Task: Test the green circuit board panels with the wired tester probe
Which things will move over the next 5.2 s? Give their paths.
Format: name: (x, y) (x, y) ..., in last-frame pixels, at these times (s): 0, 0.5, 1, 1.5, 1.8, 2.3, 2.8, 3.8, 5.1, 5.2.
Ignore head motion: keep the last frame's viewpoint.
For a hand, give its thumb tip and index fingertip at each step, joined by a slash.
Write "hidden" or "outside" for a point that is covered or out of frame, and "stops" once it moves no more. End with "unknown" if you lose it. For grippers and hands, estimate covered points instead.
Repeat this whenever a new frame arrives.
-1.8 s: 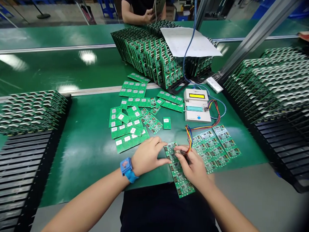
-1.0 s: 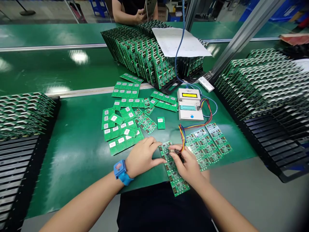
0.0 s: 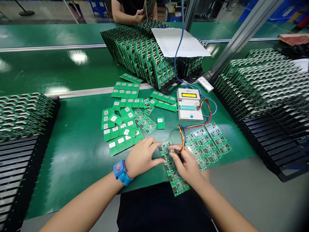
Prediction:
wired tester probe: (179, 154) (178, 155) (181, 159) (180, 161) (180, 162) (182, 163) (182, 163) (182, 163) (184, 165) (184, 166)
left hand: (166, 162)/(162, 145) (166, 162)/(161, 145) (167, 164)/(161, 145) (167, 163)/(162, 145) (166, 162)/(161, 145) (166, 162)/(162, 145) (165, 162)/(161, 145) (166, 162)/(161, 145) (179, 126)/(184, 122) (184, 121)/(192, 117)
right hand: (173, 154)/(169, 149) (173, 154)/(169, 149) (180, 160)/(178, 154) (178, 163)/(175, 157) (176, 164)/(174, 158) stops

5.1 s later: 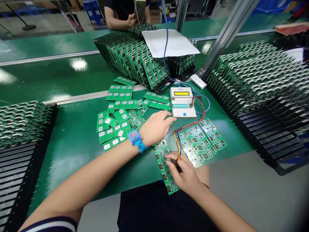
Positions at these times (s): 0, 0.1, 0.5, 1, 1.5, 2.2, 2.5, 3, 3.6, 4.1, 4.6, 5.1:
narrow green circuit board panel: (166, 167) (166, 167) (166, 167) (166, 167) (166, 169) (166, 169) (166, 169) (166, 168) (164, 161) stops
left hand: (170, 125)/(175, 121) (176, 120)/(184, 116) (168, 116)/(175, 111) (155, 149)/(157, 145) (159, 152)/(165, 142) (157, 154)/(160, 147) (163, 174)/(160, 149) (163, 172)/(160, 151) (160, 164)/(158, 148) stops

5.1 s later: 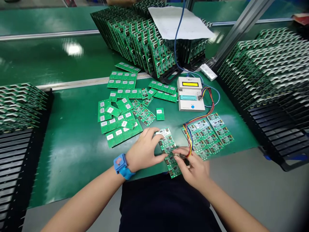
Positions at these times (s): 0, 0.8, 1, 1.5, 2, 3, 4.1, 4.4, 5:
wired tester probe: (182, 157) (183, 156) (183, 156) (183, 156) (183, 157) (188, 164) (188, 168) stops
right hand: (178, 157)/(174, 152) (178, 158)/(175, 152) (178, 157)/(174, 152) (178, 157)/(174, 152) (178, 158)/(174, 153) (185, 166)/(182, 159) (182, 171)/(178, 165) stops

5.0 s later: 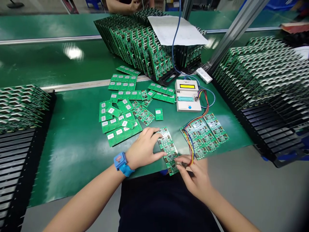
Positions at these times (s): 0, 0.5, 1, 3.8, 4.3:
wired tester probe: (185, 165) (185, 165) (185, 165) (192, 143) (199, 143)
narrow green circuit board panel: (169, 151) (169, 151) (168, 151) outside hidden
wide green circuit board panel: (205, 135) (205, 135) (205, 135) (178, 145) (176, 147)
left hand: (166, 154)/(163, 138) (166, 154)/(163, 129) (166, 154)/(160, 127) outside (160, 166)/(161, 147)
right hand: (180, 167)/(177, 162) (180, 168)/(177, 161) (181, 167)/(177, 161) (191, 150)/(190, 143) (194, 145)/(194, 138)

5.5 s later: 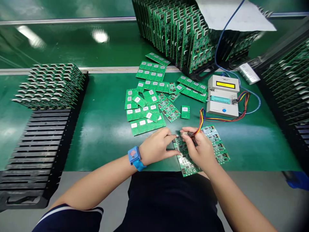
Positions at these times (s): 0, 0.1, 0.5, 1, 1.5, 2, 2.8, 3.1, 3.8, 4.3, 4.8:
wired tester probe: (191, 135) (191, 136) (190, 136) (191, 136) (190, 136) (190, 136) (190, 137) (191, 137) (191, 136) (195, 144) (194, 145)
right hand: (185, 136)/(182, 130) (186, 136)/(183, 130) (185, 136)/(182, 131) (186, 136)/(182, 132) (185, 137)/(182, 132) (186, 137)/(182, 132) (185, 137)/(182, 132) (185, 137)/(182, 133) (185, 137)/(182, 132) (189, 146)/(187, 139) (188, 146)/(185, 140)

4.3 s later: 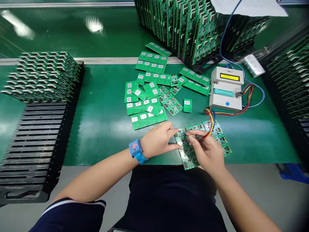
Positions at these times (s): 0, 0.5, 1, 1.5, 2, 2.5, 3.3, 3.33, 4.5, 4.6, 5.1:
wide green circuit board panel: (202, 144) (202, 144) (203, 145) (206, 145) (206, 145) (206, 145) (205, 147) (204, 147) (215, 148) stops
long green circuit strip with white labels: (149, 119) (149, 119) (149, 119) (151, 117) (157, 109) (166, 108) (172, 106) (172, 106) (172, 106) (172, 106) hidden
small square green circuit board: (188, 106) (188, 106) (188, 106) (188, 106) (192, 105) (201, 100) hidden hidden hidden hidden hidden
green circuit strip with chips: (170, 102) (170, 102) (170, 102) (170, 102) (178, 104) (193, 106) stops
green circuit strip with white labels: (143, 106) (143, 106) (143, 106) (147, 105) (156, 99) (160, 94) (160, 94) (160, 94) (160, 94) (160, 94) hidden
short green circuit board with white labels: (131, 92) (131, 92) (131, 92) (131, 91) (136, 93) (141, 92) stops
left hand: (183, 150)/(179, 132) (183, 149)/(179, 132) (182, 149)/(180, 133) (149, 128)/(146, 104) (151, 113)/(152, 106) (157, 106)/(154, 102) (180, 148)/(181, 135) (180, 148)/(181, 135) (215, 99)/(226, 102) (218, 99)/(227, 102) (196, 96)/(205, 92)

